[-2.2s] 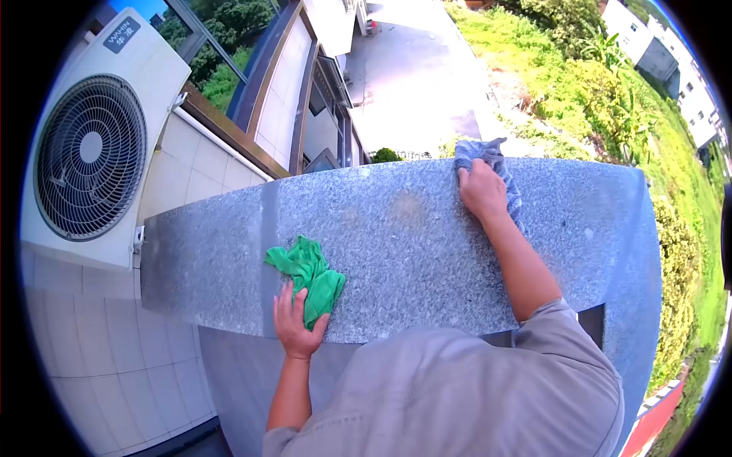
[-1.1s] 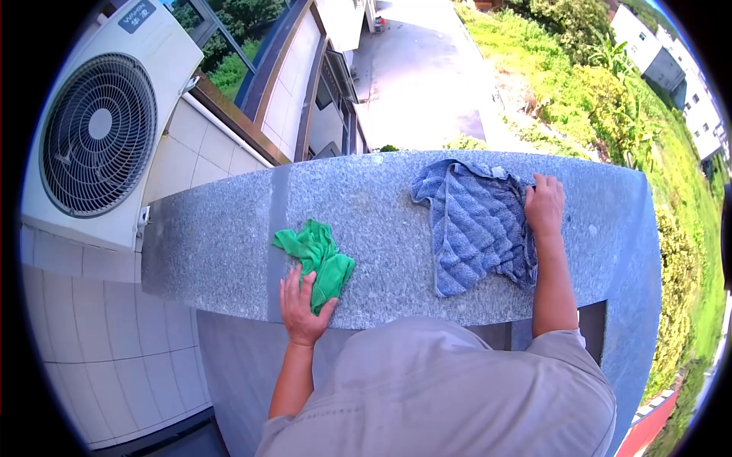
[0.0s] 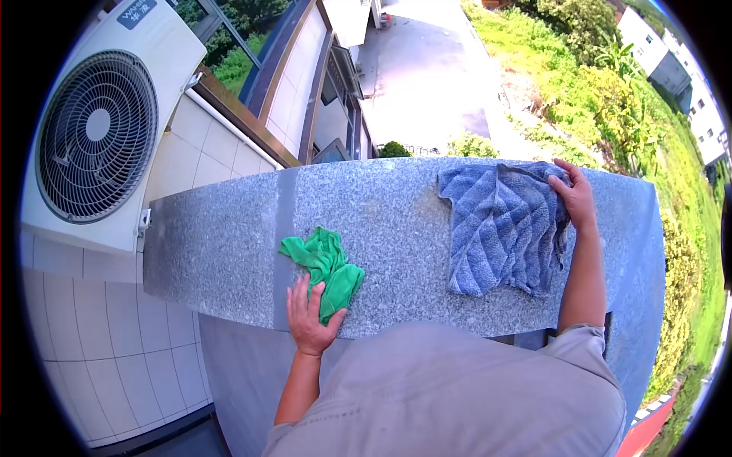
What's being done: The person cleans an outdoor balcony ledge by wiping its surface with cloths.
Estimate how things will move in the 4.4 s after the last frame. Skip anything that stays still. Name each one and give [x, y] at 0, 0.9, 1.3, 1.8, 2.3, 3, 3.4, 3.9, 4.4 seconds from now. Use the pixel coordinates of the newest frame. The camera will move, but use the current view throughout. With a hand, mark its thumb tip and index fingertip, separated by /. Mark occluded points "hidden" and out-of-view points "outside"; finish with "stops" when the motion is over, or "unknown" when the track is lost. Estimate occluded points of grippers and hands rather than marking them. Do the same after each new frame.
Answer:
green cloth: [326, 268] [325, 270] [324, 271] [325, 269] [325, 261] [229, 273] stops
blue-gray towel: [503, 226] [505, 209] [504, 211] [535, 194] [538, 192] [567, 196] [567, 196] [561, 214] [580, 212]
left hand: [344, 309]/[320, 283] [344, 310]/[321, 284] [345, 311]/[320, 284] [346, 312]/[321, 286] [351, 297]/[338, 266] [242, 287]/[224, 276] stops
right hand: [552, 179]/[558, 165] [490, 181]/[501, 157] [486, 196]/[500, 172] [534, 160]/[542, 159] [529, 156]/[541, 158] [570, 163]/[583, 162] [566, 160]/[580, 160] [556, 212]/[583, 203] [579, 192]/[602, 194]

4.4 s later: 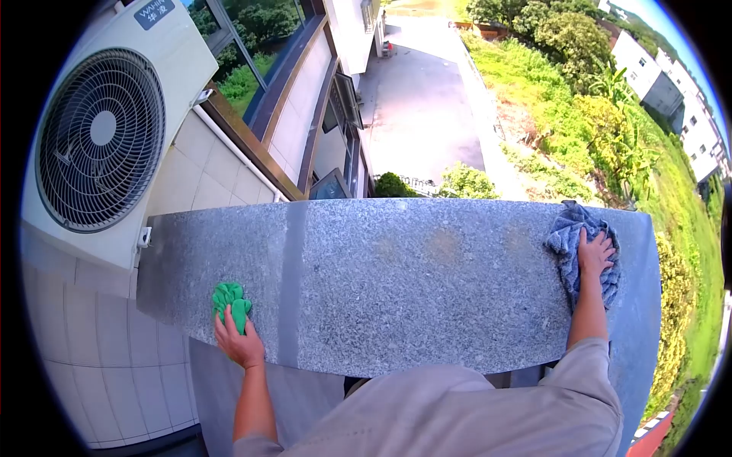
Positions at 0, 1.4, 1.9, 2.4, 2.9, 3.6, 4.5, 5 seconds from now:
blue-gray towel: [581, 249] [576, 231] [531, 270] [570, 245] [577, 225] [569, 270] [584, 229] [555, 222]
right hand: [581, 230]/[602, 230] [564, 208]/[579, 200] [499, 296]/[507, 259] [569, 239]/[580, 216] [574, 199]/[584, 201] [560, 286]/[575, 269] [580, 203]/[590, 200] [526, 197]/[537, 197]

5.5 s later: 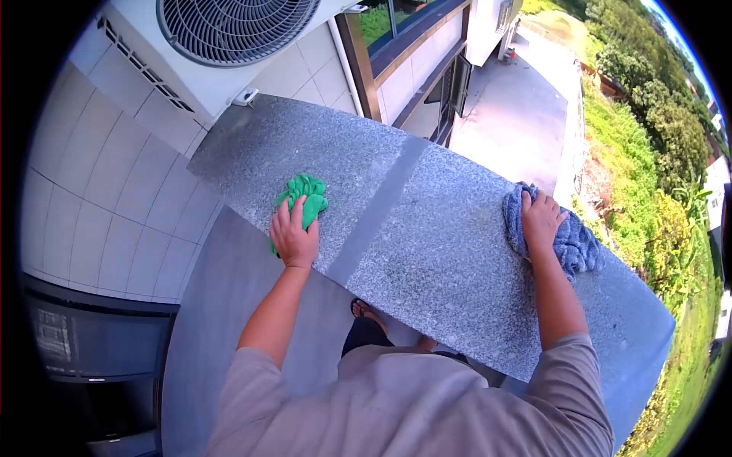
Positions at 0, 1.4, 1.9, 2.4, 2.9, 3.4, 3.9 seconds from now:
green cloth: [304, 201] [301, 204] [304, 200] [241, 168] stops
blue-gray towel: [551, 232] [551, 237] [551, 236] [472, 191] [373, 149] [530, 224] [565, 243]
left hand: [312, 218]/[302, 197] [298, 228]/[292, 203] [301, 224]/[302, 199] [243, 175]/[237, 159] stops
right hand: [524, 194]/[540, 193] [526, 195]/[541, 194] [530, 194]/[549, 193] [435, 159]/[465, 151] [341, 142]/[359, 121] [522, 212]/[554, 203] [555, 228]/[583, 226]

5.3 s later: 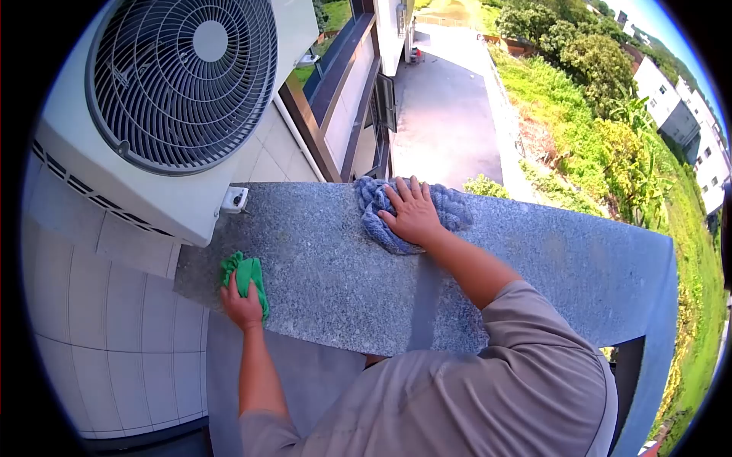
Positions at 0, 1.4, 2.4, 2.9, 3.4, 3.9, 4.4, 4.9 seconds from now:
blue-gray towel: [409, 213] [483, 225] [474, 212] [463, 211] [466, 212] [502, 208] [490, 237] [506, 224]
right hand: [381, 213]/[389, 185] [476, 219]/[482, 195] [433, 183]/[445, 183] [422, 189]/[443, 181] [435, 195]/[445, 188] [540, 204]/[524, 197] [519, 226]/[530, 216] [557, 193]/[560, 193]

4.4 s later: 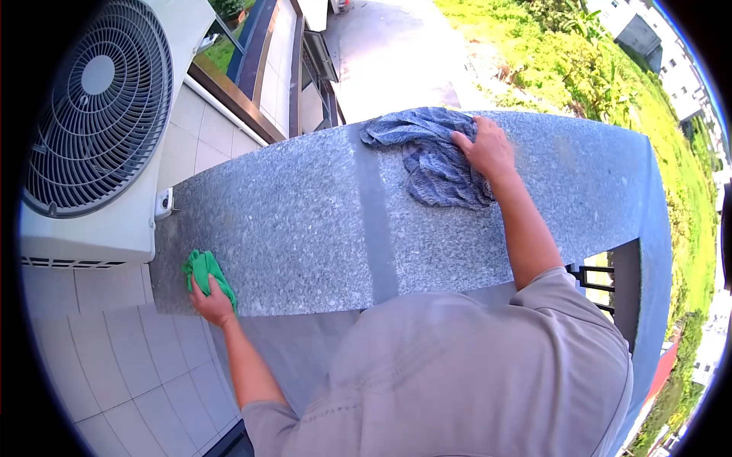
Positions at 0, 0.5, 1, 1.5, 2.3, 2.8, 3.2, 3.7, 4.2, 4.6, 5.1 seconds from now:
green cloth: [206, 274] [205, 274] [205, 274] [207, 272] [205, 272] [206, 272] [206, 273] [206, 272] [206, 273] [202, 275] [188, 287]
blue-gray towel: [435, 155] [453, 138] [462, 141] [396, 147] [448, 135] [438, 138] [338, 149] [473, 136] [472, 132] [339, 149] [222, 189]
left hand: [207, 276]/[192, 274] [207, 275]/[192, 273] [208, 276]/[192, 273] [208, 273]/[193, 271] [209, 276]/[194, 274] [208, 278]/[194, 275] [209, 276]/[194, 272] [208, 277]/[193, 273] [211, 276]/[194, 273] [212, 276]/[194, 272] [204, 291]/[185, 287]
right hand: [465, 136]/[476, 123] [502, 93]/[506, 94] [466, 116]/[473, 107] [363, 128]/[380, 119] [419, 112]/[432, 111] [429, 109]/[449, 113] [305, 133]/[323, 131] [464, 114]/[478, 111] [445, 109]/[459, 110] [307, 136]/[328, 129] [193, 181]/[201, 166]

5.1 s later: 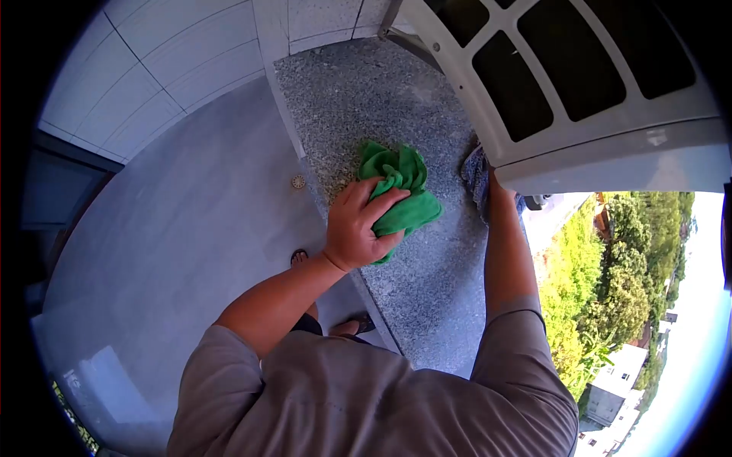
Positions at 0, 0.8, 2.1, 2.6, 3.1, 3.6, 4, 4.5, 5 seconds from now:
green cloth: [399, 192] [386, 186] [275, 276] [300, 323] [290, 249] [200, 186] [221, 106] [191, 141] [205, 152]
blue-gray towel: [483, 181] [442, 79] [328, 127] [425, 365] [424, 316] [330, 91] [346, 108] [347, 134] [326, 88]
left hand: [400, 223]/[404, 192] [381, 229]/[384, 188] [268, 275]/[274, 253] [293, 318]/[295, 303] [283, 238]/[289, 229] [197, 175]/[203, 173] [214, 94]/[221, 92] [188, 130]/[195, 126] [194, 141]/[201, 137]
right hand: [498, 145]/[503, 144] [442, 55]/[453, 54] [294, 169]/[300, 158] [417, 394]/[416, 385] [403, 331]/[410, 299] [269, 91]/[305, 59] [313, 136]/[325, 111] [287, 132]/[319, 105] [278, 105]/[296, 88]

